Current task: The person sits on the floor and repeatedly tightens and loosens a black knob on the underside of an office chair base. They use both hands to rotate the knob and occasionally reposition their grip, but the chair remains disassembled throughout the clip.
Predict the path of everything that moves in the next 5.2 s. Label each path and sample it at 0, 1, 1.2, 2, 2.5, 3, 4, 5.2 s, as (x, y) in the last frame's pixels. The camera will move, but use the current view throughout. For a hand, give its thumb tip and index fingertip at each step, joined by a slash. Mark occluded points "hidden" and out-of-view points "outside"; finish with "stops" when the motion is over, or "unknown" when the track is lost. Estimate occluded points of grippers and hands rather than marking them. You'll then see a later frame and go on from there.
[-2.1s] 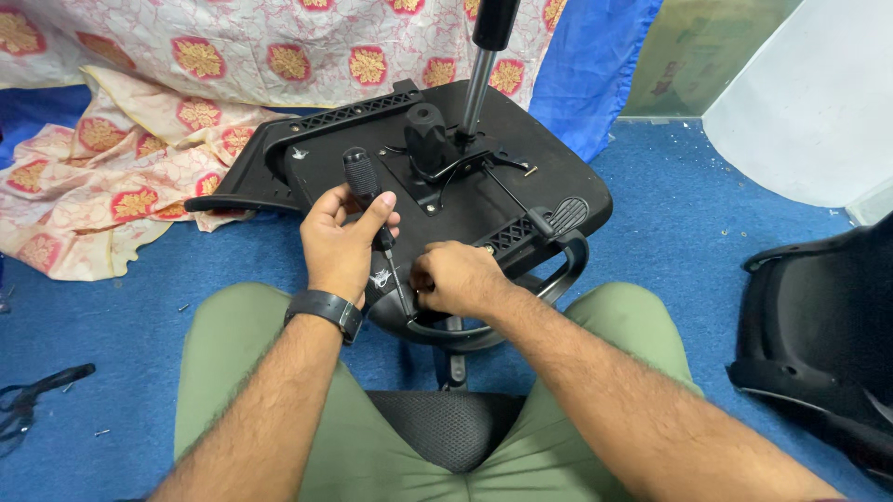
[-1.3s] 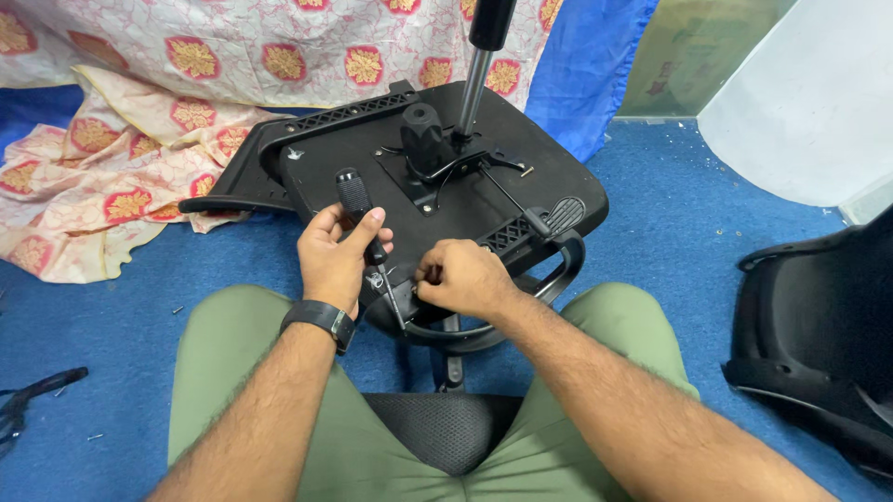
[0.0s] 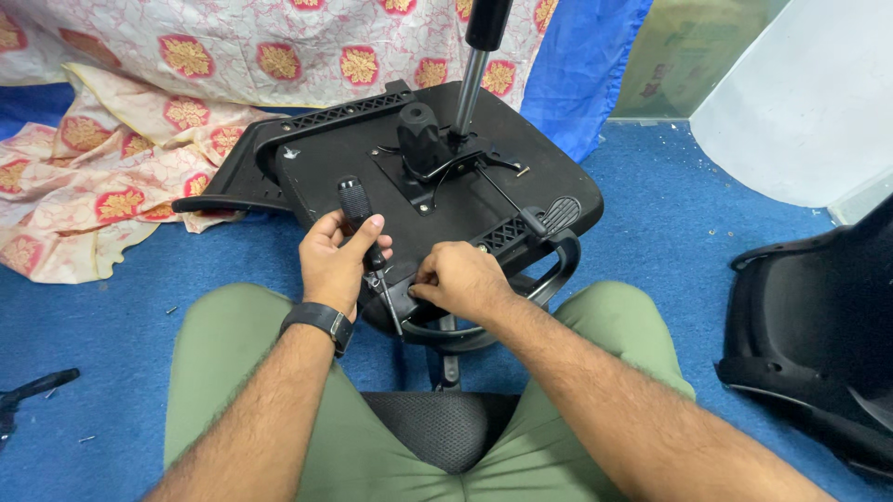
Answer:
black-handled screwdriver: (371, 251) (428, 242) (452, 222) (452, 231) (467, 221) (466, 223) (461, 222) (429, 233)
left hand: (379, 219)/(371, 213) (395, 223)/(412, 227) (420, 277)/(425, 262) (417, 280)/(399, 274) (415, 289)/(409, 287) (421, 283)/(407, 275) (410, 291)/(416, 276) (412, 290)/(410, 279)
right hand: (419, 294)/(426, 287) (424, 262)/(404, 171) (438, 242)/(448, 144) (437, 242)/(473, 164) (452, 227)/(501, 161) (450, 230)/(497, 165) (447, 222)/(504, 163) (419, 218)/(438, 175)

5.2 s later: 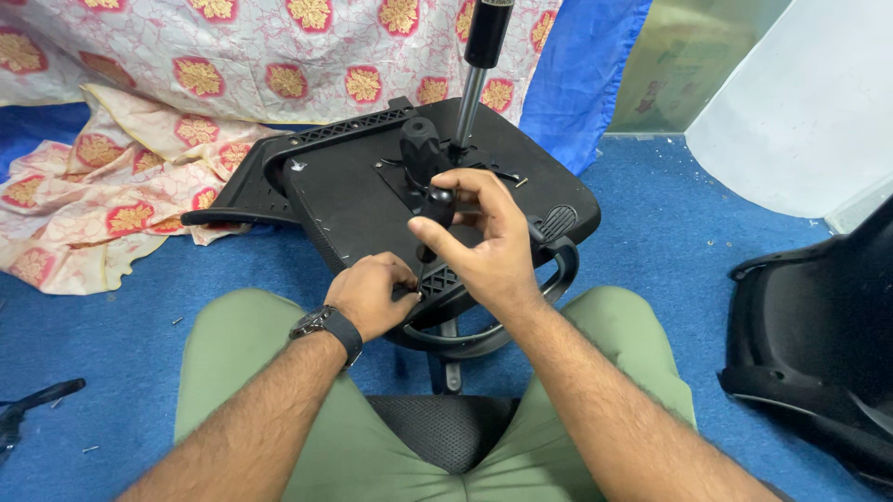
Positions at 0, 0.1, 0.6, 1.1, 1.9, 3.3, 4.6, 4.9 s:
black-handled screwdriver: (430, 240) (434, 241) (432, 239) (423, 241) (422, 245) (457, 231) (464, 234) (464, 231)
right hand: (419, 226)/(437, 185) (416, 219)/(438, 191) (429, 204)/(448, 181) (426, 216)/(432, 188) (403, 225)/(426, 195) (450, 223)/(468, 181) (455, 231)/(482, 180) (454, 231)/(481, 180)

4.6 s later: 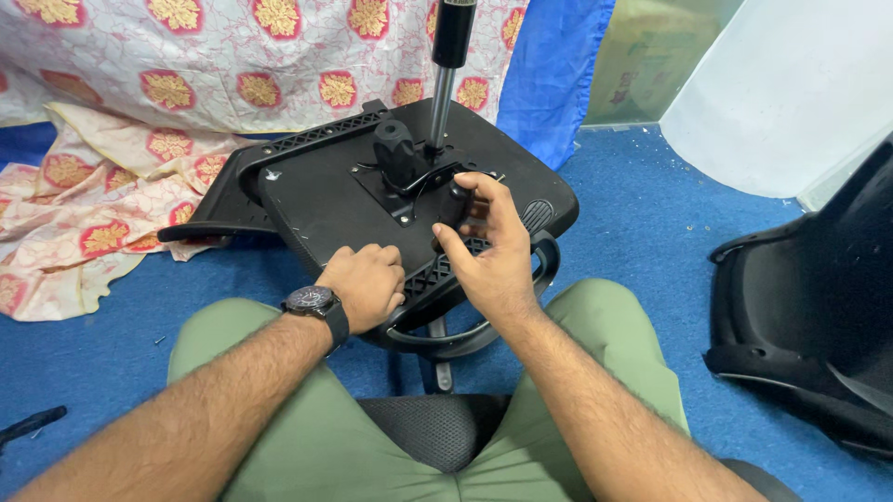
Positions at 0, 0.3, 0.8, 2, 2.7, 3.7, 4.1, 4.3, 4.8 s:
black-handled screwdriver: (445, 233) (445, 229) (421, 234) (404, 232) (408, 233) (405, 237) (399, 243) (409, 233) (407, 239)
left hand: (400, 301)/(391, 292) (403, 299)/(398, 290) (396, 280)/(412, 236) (421, 247)/(423, 205) (421, 241)/(423, 204) (422, 255)/(424, 223) (428, 257)/(424, 215) (420, 250)/(430, 214) (409, 260)/(429, 223)
right hand: (436, 230)/(460, 178) (436, 230)/(459, 178) (421, 234)/(447, 171) (406, 211)/(417, 170) (418, 210)/(414, 172) (400, 213)/(420, 186) (389, 223)/(399, 188) (412, 208)/(413, 178) (398, 217)/(414, 182)

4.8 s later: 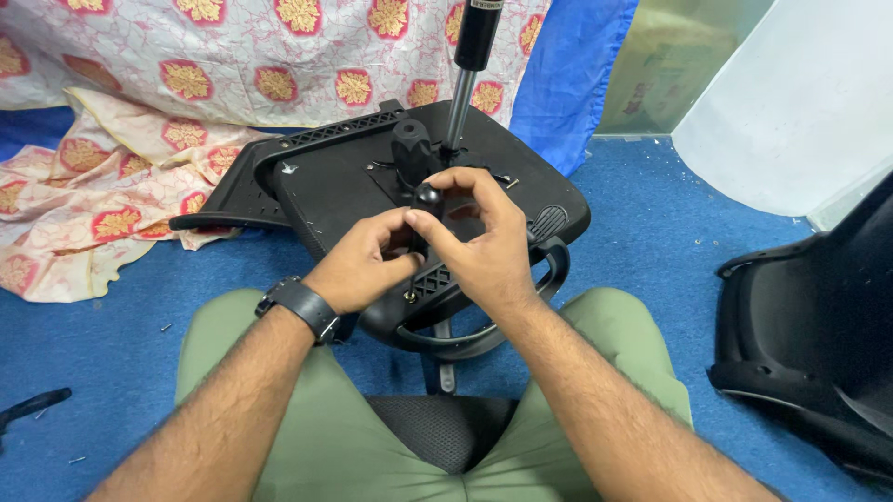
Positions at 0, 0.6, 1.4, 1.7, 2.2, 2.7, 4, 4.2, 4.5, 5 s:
left hand: (420, 259)/(441, 224) (431, 263)/(431, 211) (430, 255)/(443, 209) (428, 255)/(418, 219) (425, 257)/(426, 219) (425, 264)/(418, 238) (429, 253)/(425, 226) (436, 259)/(430, 221) (427, 255)/(426, 226) (428, 260)/(424, 233)
right hand: (414, 216)/(431, 182) (394, 236)/(419, 183) (434, 204)/(445, 170) (399, 233)/(417, 200) (395, 239)/(411, 196) (400, 238)/(418, 195) (413, 220)/(427, 182) (401, 233)/(409, 192) (420, 222)/(432, 184) (420, 223)/(425, 187)

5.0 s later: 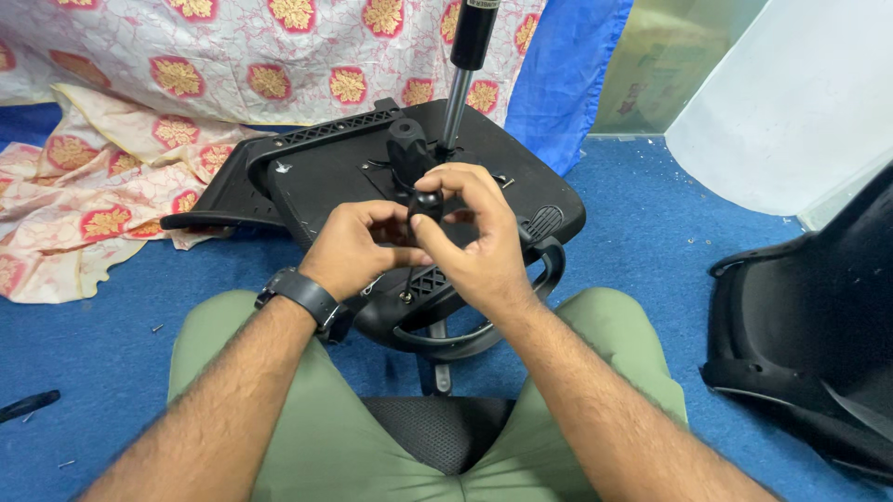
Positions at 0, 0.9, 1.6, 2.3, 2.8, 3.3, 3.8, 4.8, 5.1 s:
left hand: (426, 258)/(422, 232) (430, 259)/(429, 223) (433, 257)/(426, 228) (419, 258)/(404, 235) (428, 258)/(412, 225) (428, 263)/(411, 235) (413, 332)/(392, 289) (417, 333)/(392, 285) (404, 291)/(404, 264)
right hand: (419, 221)/(424, 185) (411, 211)/(438, 178) (411, 220)/(429, 185) (392, 232)/(407, 196) (399, 222)/(421, 194) (395, 232)/(423, 191) (413, 229)/(448, 182) (416, 226)/(424, 181) (419, 216)/(427, 178)

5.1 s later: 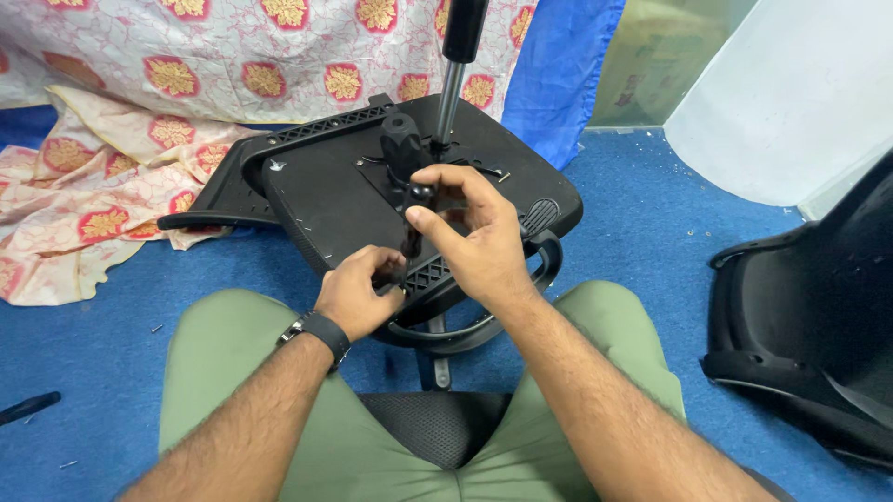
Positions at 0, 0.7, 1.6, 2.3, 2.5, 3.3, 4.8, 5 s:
black-handled screwdriver: (413, 237) (426, 230) (500, 198) (470, 219) (490, 202) (486, 201) (484, 189) (483, 197)
black office chair seat with armrests: (407, 202) (407, 202) (416, 201) (414, 201) (413, 201) (418, 198) (438, 188) (438, 188)
left hand: (398, 290)/(398, 262) (407, 295)/(399, 287) (390, 295)/(390, 292) (398, 301)/(389, 294) (400, 300)/(388, 290) (421, 274)/(422, 254) (490, 210)/(471, 193) (497, 214)/(470, 200)
right hand: (410, 215)/(418, 176) (420, 222)/(443, 173) (503, 186)/(522, 147) (473, 205)/(496, 164) (491, 189)/(508, 147) (481, 184)/(497, 151) (491, 159)/(483, 131) (468, 169)/(476, 148)

